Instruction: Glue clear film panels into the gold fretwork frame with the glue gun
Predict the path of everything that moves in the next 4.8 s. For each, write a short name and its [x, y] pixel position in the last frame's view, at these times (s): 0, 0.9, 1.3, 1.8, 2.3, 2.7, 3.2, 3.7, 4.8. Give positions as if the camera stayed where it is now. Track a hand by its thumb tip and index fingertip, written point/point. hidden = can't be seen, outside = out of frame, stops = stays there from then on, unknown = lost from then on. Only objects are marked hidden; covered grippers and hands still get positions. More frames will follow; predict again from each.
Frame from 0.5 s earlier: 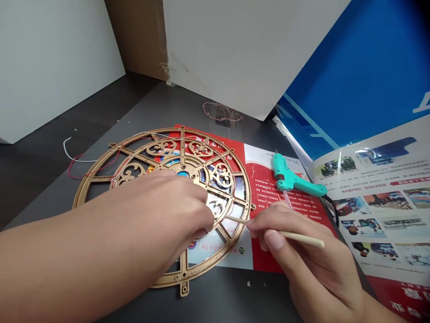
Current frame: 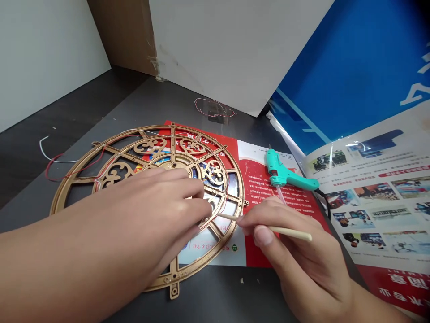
thin wooden stick: [264, 226] [305, 207] [317, 200] [276, 198] [254, 196] stops
teal glue gun: [284, 175] [284, 175] [284, 175] [284, 175] [284, 175] [284, 175] [288, 167] hidden [284, 218]
left hand: [198, 219]/[194, 227] [200, 233]/[200, 228] [208, 245]/[205, 228] [198, 212]/[209, 226] [206, 215]/[212, 230] [211, 220]/[211, 218] [199, 219]/[206, 224] [198, 219]/[204, 215] unknown
right hand: [245, 226]/[238, 240] [280, 202]/[271, 209] [292, 194]/[290, 206] [275, 198]/[254, 206] [264, 214]/[243, 198] [299, 185]/[286, 171] [291, 174]/[282, 168] unknown

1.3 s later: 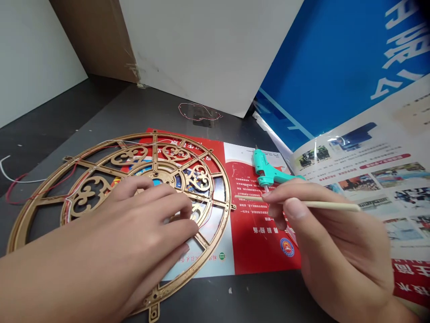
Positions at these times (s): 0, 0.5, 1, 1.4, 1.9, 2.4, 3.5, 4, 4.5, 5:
thin wooden stick: [296, 204] [261, 201] [242, 200] stops
teal glue gun: [270, 172] [270, 172] [270, 172] [270, 172] [275, 167] hidden [267, 223] [266, 234] [266, 238] [269, 242]
left hand: [196, 257]/[194, 239] [179, 226]/[195, 237] [187, 228]/[199, 241] [191, 234]/[197, 229] [182, 232]/[193, 236] [183, 231]/[190, 226] unknown
right hand: [272, 198]/[268, 213] [260, 202]/[240, 211] [253, 219]/[233, 202] [287, 184]/[275, 170] [280, 173]/[271, 168] unknown

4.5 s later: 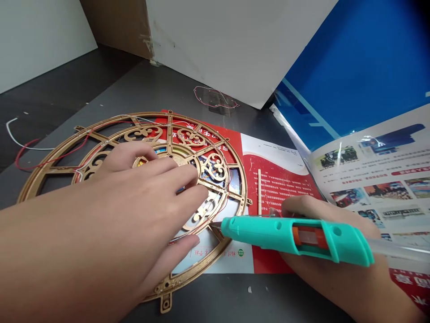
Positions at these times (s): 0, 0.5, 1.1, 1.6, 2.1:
teal glue gun: [297, 238] [306, 243] [297, 239] stops
right hand: [283, 228]/[284, 234] [293, 232]/[297, 248] [291, 231]/[277, 216] [293, 233]/[287, 234] [289, 232]/[282, 234]

